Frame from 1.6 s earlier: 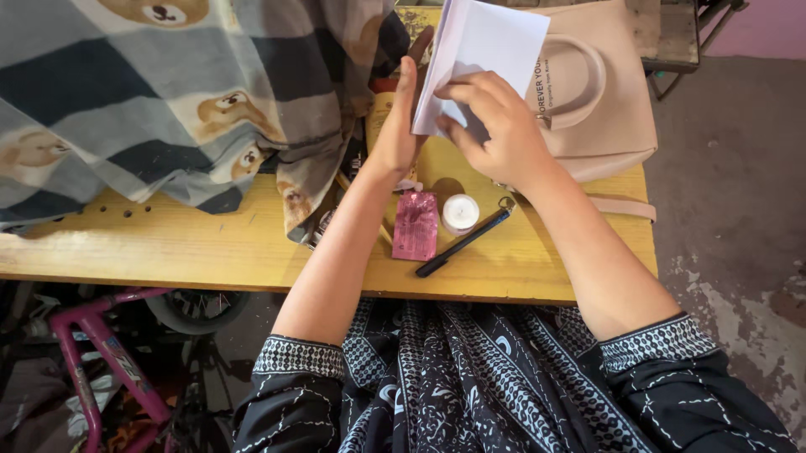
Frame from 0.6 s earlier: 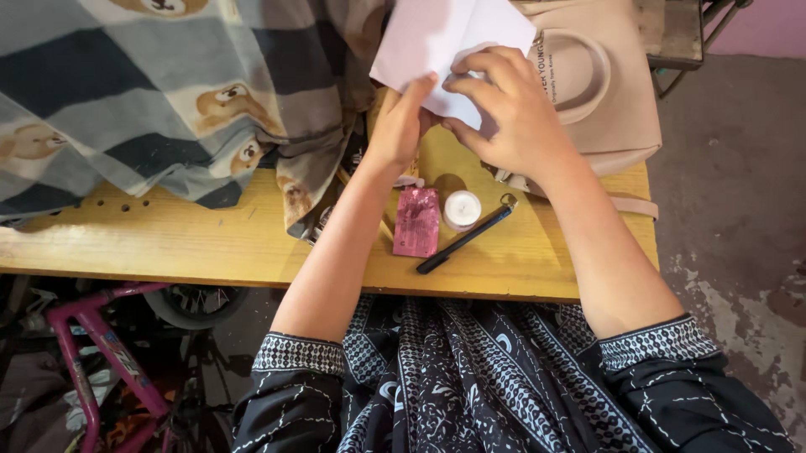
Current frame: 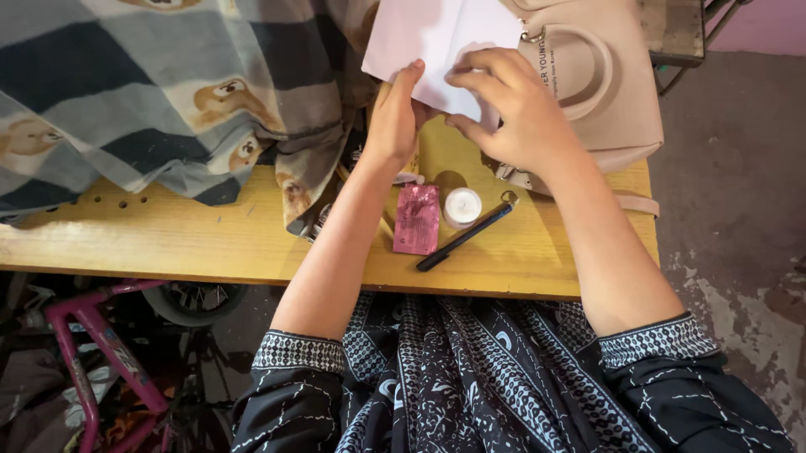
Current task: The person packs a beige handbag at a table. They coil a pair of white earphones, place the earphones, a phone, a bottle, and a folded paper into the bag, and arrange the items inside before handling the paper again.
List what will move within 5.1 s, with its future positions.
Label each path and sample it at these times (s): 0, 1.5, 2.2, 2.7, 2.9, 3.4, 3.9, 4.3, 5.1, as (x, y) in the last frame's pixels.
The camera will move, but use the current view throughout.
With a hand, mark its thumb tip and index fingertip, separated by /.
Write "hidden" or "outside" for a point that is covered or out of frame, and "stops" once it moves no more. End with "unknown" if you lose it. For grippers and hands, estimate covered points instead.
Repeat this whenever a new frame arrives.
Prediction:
folded white paper: (441, 48) (449, 45) (463, 46) (457, 43) (461, 43) (471, 37) (490, 37) (498, 31) (503, 28)
left hand: (414, 65)/(426, 65) (417, 70)/(430, 64) (424, 71)/(437, 75) (434, 86)/(438, 76) (435, 91)/(441, 79) (433, 91)/(442, 71) (437, 71)/(439, 42) (442, 67)/(436, 64) (445, 74)/(428, 54)
right hand: (454, 124)/(451, 83) (493, 94)/(492, 86) (467, 110)/(467, 100) (472, 102)/(469, 95) (473, 104)/(471, 95) (469, 111)/(464, 104) (474, 99)/(464, 94) (481, 93)/(470, 84) (465, 87)/(465, 83)

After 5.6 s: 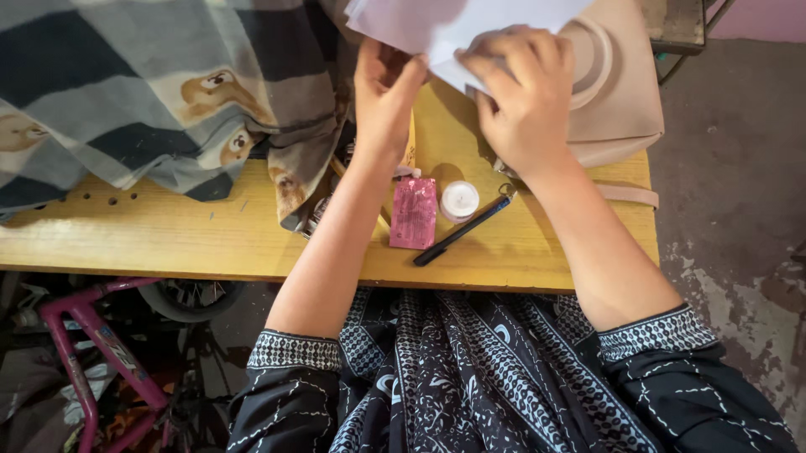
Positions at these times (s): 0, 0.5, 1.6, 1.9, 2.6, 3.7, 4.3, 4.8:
folded white paper: (460, 25) (457, 61) (452, 44) (446, 40) (452, 35) (452, 41) stops
left hand: (422, 53)/(408, 21) (401, 42)/(408, 31) (418, 58)/(432, 66) (423, 63)/(432, 52) (436, 69)/(440, 57) (432, 51)/(439, 50) (435, 52)/(444, 51) (439, 55)/(448, 50)
right hand: (487, 91)/(466, 64) (504, 82)/(493, 46) (467, 113)/(451, 90) (479, 95)/(460, 75) (463, 92)/(452, 72) (481, 89)/(467, 71) (485, 87)/(467, 61) (486, 78)/(476, 59)

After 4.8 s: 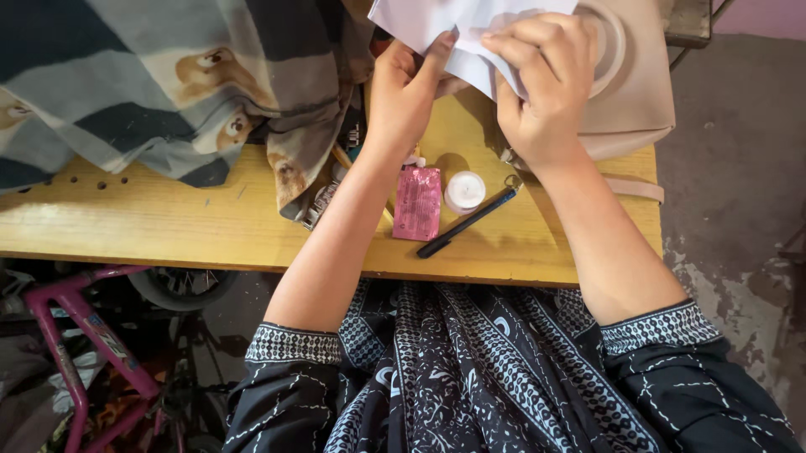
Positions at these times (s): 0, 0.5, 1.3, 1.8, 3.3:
folded white paper: (463, 28) (442, 28) (461, 37) (489, 40) (495, 52)
left hand: (449, 39)/(457, 35) (437, 34)/(426, 17) (431, 22)/(431, 34) (454, 46)/outside (438, 38)/(442, 28)
right hand: (498, 64)/(490, 44) (475, 87)/(463, 74) (531, 47)/(524, 11) (537, 26)/(546, 9) (639, 1)/outside

